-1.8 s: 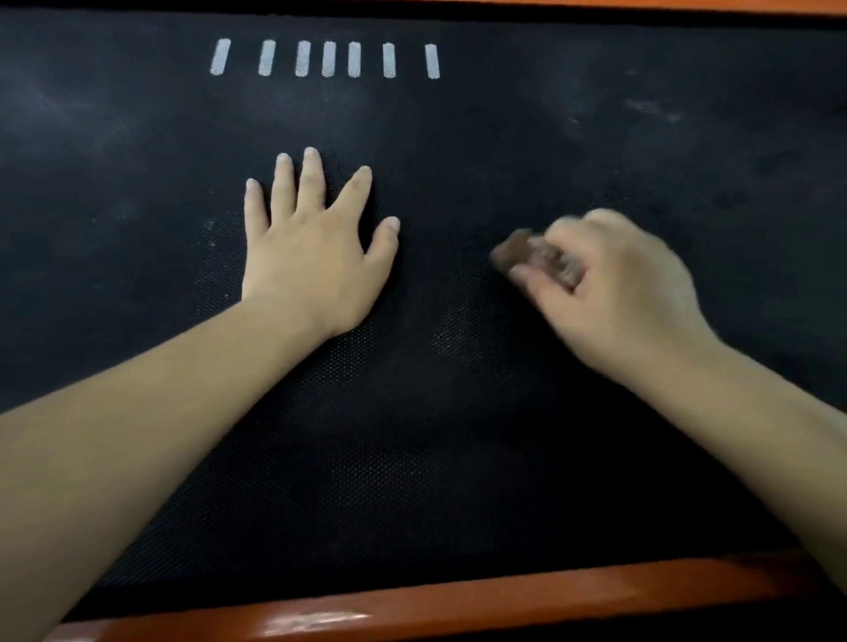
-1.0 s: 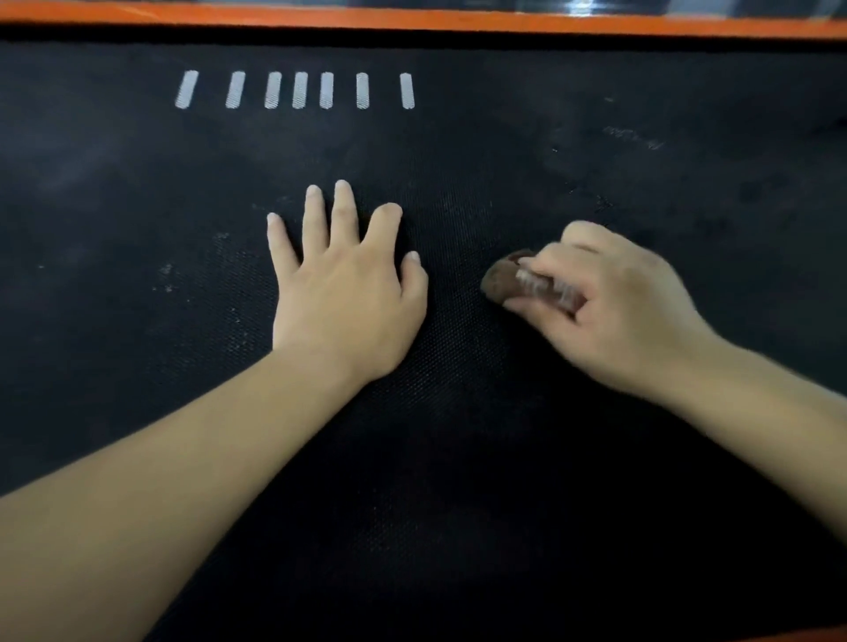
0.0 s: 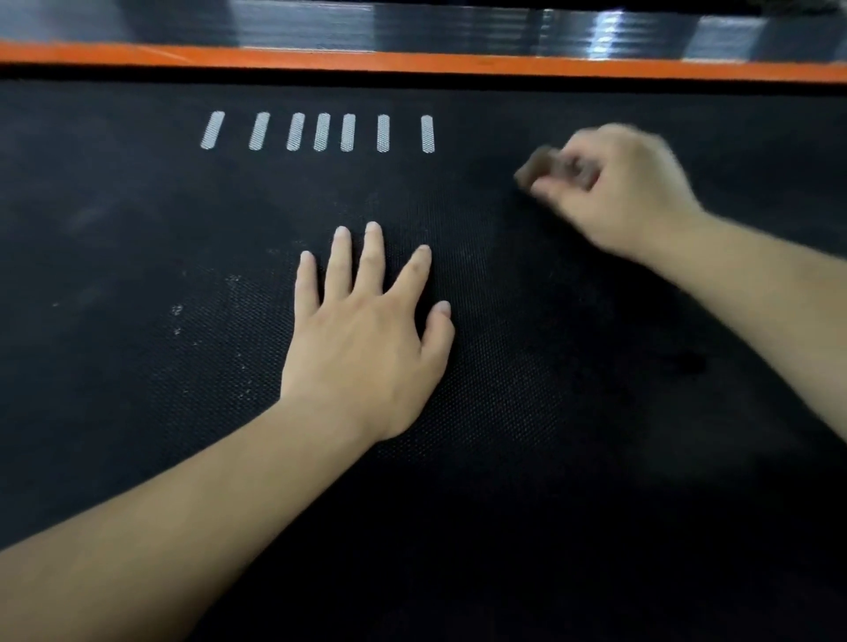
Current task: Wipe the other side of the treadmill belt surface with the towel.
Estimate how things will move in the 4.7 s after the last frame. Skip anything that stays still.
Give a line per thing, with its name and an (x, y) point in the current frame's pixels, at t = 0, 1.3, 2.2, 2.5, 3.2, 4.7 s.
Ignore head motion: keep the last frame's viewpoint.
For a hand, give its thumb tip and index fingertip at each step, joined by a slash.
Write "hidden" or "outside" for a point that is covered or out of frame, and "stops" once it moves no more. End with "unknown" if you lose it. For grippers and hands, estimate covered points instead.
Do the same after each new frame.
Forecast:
folded brown towel: (553, 168) (649, 201) (686, 452) (679, 435) (737, 275) (644, 110)
left hand: (442, 298)/(422, 235) (443, 304)/(423, 240) (470, 323)/(459, 278) (561, 351)/(551, 293) (568, 277)/(577, 238) (667, 274)/(613, 219)
right hand: (535, 190)/(561, 187) (627, 212)/(658, 221) (685, 482)/(680, 449) (660, 468)/(676, 446) (727, 280)/(757, 284) (640, 121)/(652, 120)

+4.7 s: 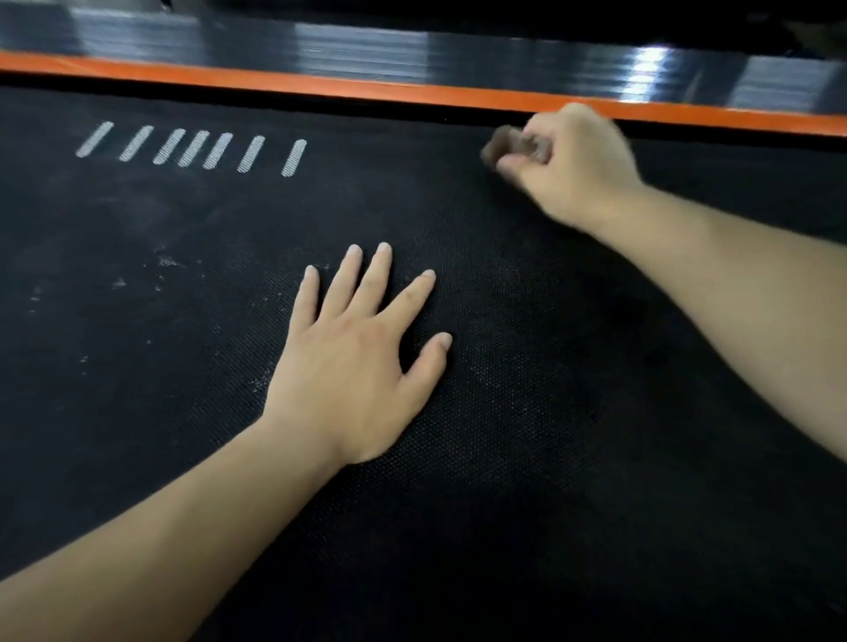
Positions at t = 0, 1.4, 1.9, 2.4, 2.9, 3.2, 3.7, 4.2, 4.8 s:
folded brown towel: (512, 147) (584, 331) (624, 491) (633, 526) (675, 317) (656, 288) (580, 286) (641, 156) (648, 130)
left hand: (444, 329)/(428, 262) (443, 335)/(423, 273) (445, 330)/(425, 276) (507, 358)/(493, 303) (510, 361)/(494, 304) (515, 366)/(493, 305) (514, 363)/(494, 305) (512, 363)/(492, 305) (525, 365)/(501, 300)
right hand: (504, 158)/(526, 158) (590, 337)/(616, 337) (632, 508)/(655, 500) (635, 547)/(648, 524) (663, 323)/(687, 325) (645, 295)/(669, 293) (575, 309)/(581, 292) (623, 159)/(652, 173) (641, 133)/(665, 134)

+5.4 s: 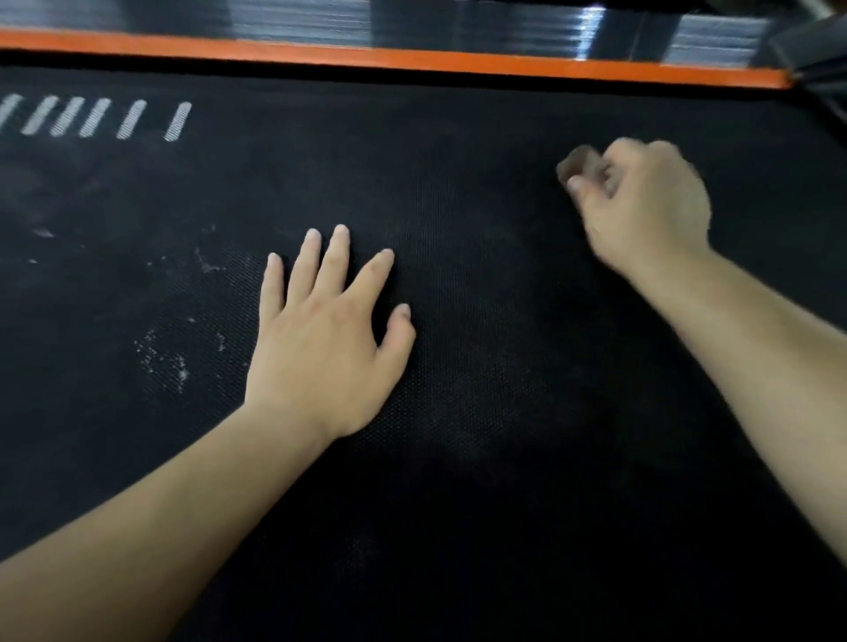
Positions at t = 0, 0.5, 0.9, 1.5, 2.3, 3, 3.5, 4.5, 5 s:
folded brown towel: (585, 168) (525, 340) (628, 343) (671, 280) (596, 170) (603, 118) (650, 123) (622, 458) (827, 307)
left hand: (400, 303)/(381, 250) (399, 308)/(379, 252) (396, 306)/(381, 253) (501, 312)/(488, 260) (508, 311)/(492, 258) (536, 263)/(504, 212) (534, 266)/(504, 214) (548, 291)/(545, 253) (618, 337)/(599, 271)
right hand: (571, 176)/(597, 184) (520, 354)/(553, 352) (608, 355)/(645, 366) (661, 286)/(692, 292) (588, 182)/(606, 188) (591, 127)/(613, 131) (636, 133)/(667, 144) (613, 475)/(635, 474) (797, 311)/(843, 339)

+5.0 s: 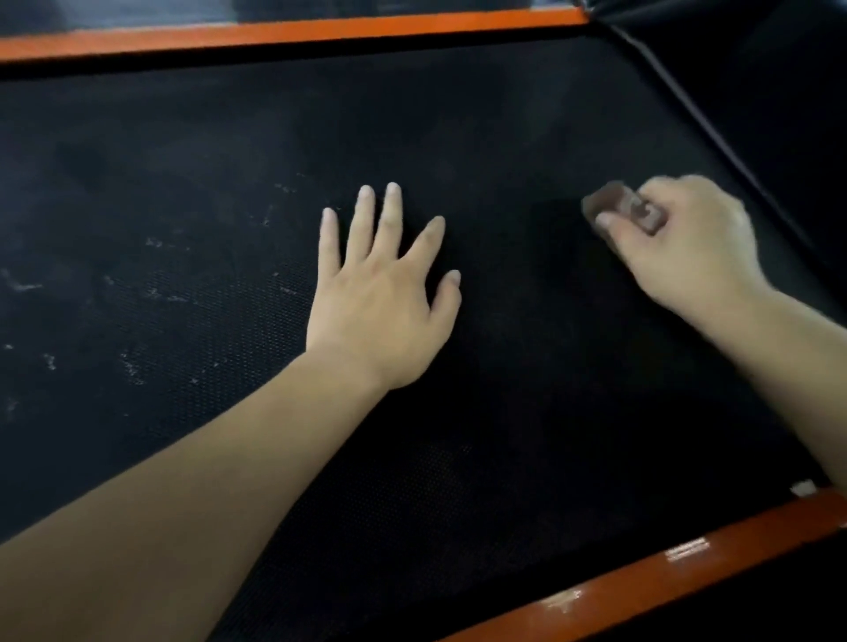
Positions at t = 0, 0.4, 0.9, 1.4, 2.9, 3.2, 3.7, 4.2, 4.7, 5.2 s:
folded brown towel: (619, 206) (571, 171) (566, 93) (516, 56) (605, 109) (570, 163) (673, 139) (623, 199) (654, 234) (731, 233)
left hand: (452, 268)/(434, 213) (473, 215)/(450, 192) (514, 212)/(492, 173) (515, 213)/(491, 171) (515, 216)/(490, 178) (516, 216)/(491, 177) (511, 217)/(491, 174) (511, 218)/(491, 176) (512, 219)/(490, 175) (521, 277)/(497, 219)
right hand: (599, 215)/(636, 230) (560, 184)/(588, 189) (552, 105)/(578, 111) (510, 66)/(530, 73) (596, 118)/(622, 125) (556, 181)/(588, 187) (676, 127)/(692, 156) (625, 201)/(641, 222) (660, 236)/(675, 250) (739, 226)/(748, 244)

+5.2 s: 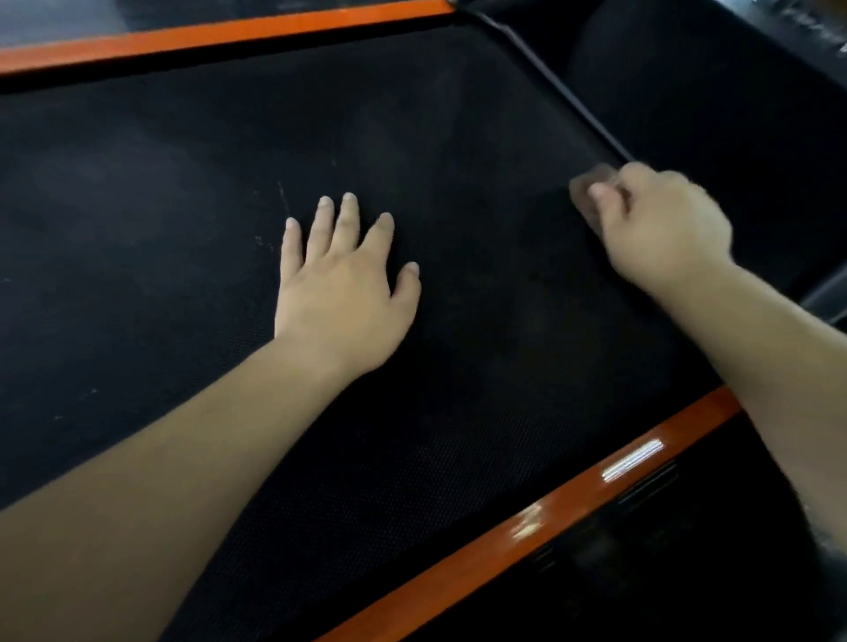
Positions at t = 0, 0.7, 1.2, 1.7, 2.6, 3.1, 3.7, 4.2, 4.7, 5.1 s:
folded brown towel: (594, 189) (624, 237) (654, 271) (485, 337) (420, 387) (296, 373) (210, 516) (74, 505) outside outside
left hand: (406, 258)/(379, 205) (407, 268)/(378, 218) (403, 270)/(379, 222) (297, 422)/(300, 338) (36, 557)/(59, 433) (3, 574)/(27, 448) outside outside outside outside
right hand: (596, 182)/(612, 198) (626, 239)/(648, 248) (654, 274)/(669, 282) (479, 342)/(518, 344) (410, 390)/(446, 396) (288, 378)/(324, 383) (210, 522)/(248, 525) (60, 518)/(108, 498) outside outside

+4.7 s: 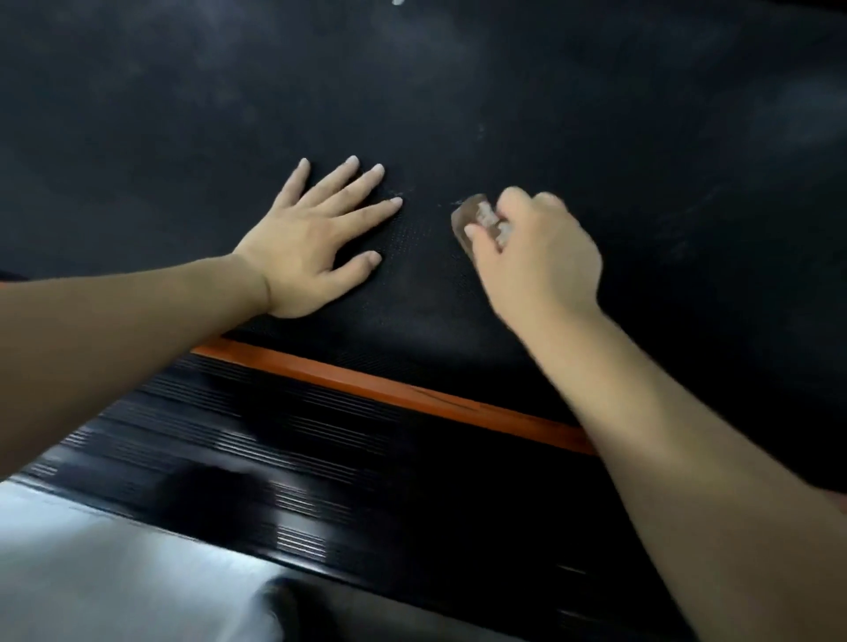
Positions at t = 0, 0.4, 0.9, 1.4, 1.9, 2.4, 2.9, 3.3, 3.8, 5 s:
folded brown towel: (478, 224) (417, 295) (509, 298) (259, 244) (239, 188) (160, 161) (126, 232) (134, 178) outside (37, 212)
left hand: (372, 252)/(393, 199) (374, 254)/(395, 197) (314, 248)/(358, 201) (159, 242)/(217, 194) (92, 205)/(151, 154) (31, 194)/(82, 142) (16, 192)/(74, 144) outside/(22, 115) outside/(4, 117) outside
right hand: (472, 226)/(497, 227) (407, 302)/(439, 302) (501, 289)/(531, 314) (254, 248)/(275, 258) (237, 192)/(247, 203) (156, 161)/(176, 175) (116, 239)/(142, 245) (127, 167)/(143, 180) outside/(13, 200) (30, 213)/(56, 226)

